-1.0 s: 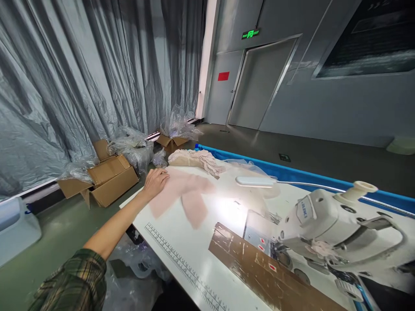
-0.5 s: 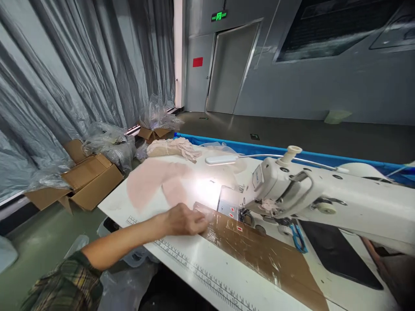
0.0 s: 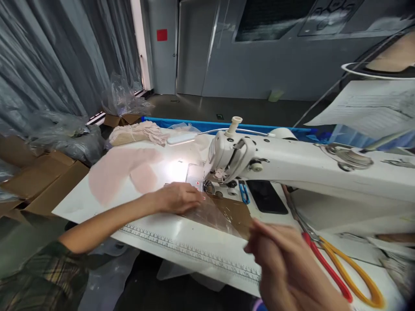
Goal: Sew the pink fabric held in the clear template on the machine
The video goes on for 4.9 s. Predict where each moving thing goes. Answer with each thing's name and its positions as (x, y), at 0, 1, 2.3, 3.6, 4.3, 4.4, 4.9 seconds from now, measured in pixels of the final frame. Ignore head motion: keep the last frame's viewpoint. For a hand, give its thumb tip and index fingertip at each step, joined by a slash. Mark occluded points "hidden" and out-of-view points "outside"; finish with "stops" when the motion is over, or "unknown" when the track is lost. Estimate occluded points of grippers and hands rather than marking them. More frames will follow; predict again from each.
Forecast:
sheer pink fabric piece: (198, 205) (193, 202) (199, 201) (209, 206) (185, 200) stops
left hand: (200, 207)/(204, 204) (192, 202)/(190, 205) (190, 177)/(182, 181) (188, 229)/(206, 207) (180, 200)/(184, 184) (180, 197)/(182, 182) (177, 189)/(175, 170)
right hand: (251, 231)/(239, 212) (205, 206)/(191, 191) (219, 192)/(216, 196) (226, 195)/(232, 201) (199, 198)/(193, 193) (203, 206)/(195, 198) (207, 197)/(198, 189)

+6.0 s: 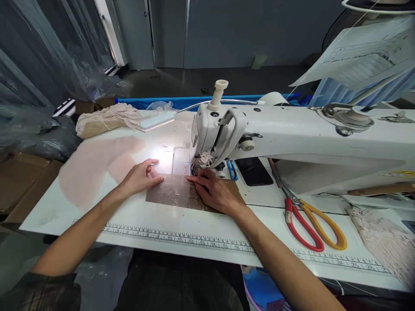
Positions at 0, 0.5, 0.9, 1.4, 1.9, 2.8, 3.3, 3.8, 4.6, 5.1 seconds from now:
sheer pink fabric piece: (174, 187) (175, 186) (181, 188) (182, 186) (182, 187) (185, 188) (185, 187) (188, 182) (184, 185) (184, 187)
left hand: (164, 179)/(159, 163) (163, 175)/(159, 161) (188, 177)/(185, 176) (186, 179)/(190, 170) (187, 178)/(189, 171) (186, 188)/(191, 182) (189, 181)/(190, 173) (186, 192)/(183, 188) (185, 198)/(185, 197) (185, 202)/(184, 204)
right hand: (198, 183)/(187, 177) (198, 194)/(186, 191) (199, 193)/(187, 191) (199, 192)/(189, 187) (200, 192)/(189, 189) (199, 190)/(189, 185) (201, 187)/(190, 181) (209, 179)/(203, 183) (193, 194)/(190, 190) (200, 186)/(190, 179)

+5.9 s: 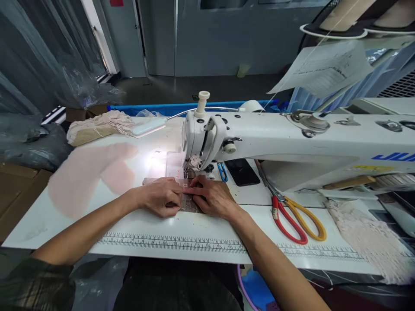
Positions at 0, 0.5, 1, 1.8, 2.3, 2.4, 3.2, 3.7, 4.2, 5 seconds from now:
sheer pink fabric piece: (181, 188) (179, 188) (180, 187) (179, 183) (176, 173) stops
left hand: (178, 204)/(176, 210) (178, 200)/(177, 204) (179, 200)/(179, 198) (180, 192)/(182, 186) (182, 180)/(182, 183) (182, 178)/(182, 182) (182, 182)/(181, 186) (181, 192)/(180, 187) (180, 192)/(180, 183) (181, 189)/(179, 176)
right hand: (194, 193)/(182, 192) (193, 192)/(183, 185) (193, 191)/(183, 184) (194, 189)/(184, 181) (201, 182)/(194, 184) (201, 182)/(195, 185) (196, 188)/(185, 182) (195, 191)/(184, 183) (193, 189)/(184, 179) (205, 173)/(199, 177)

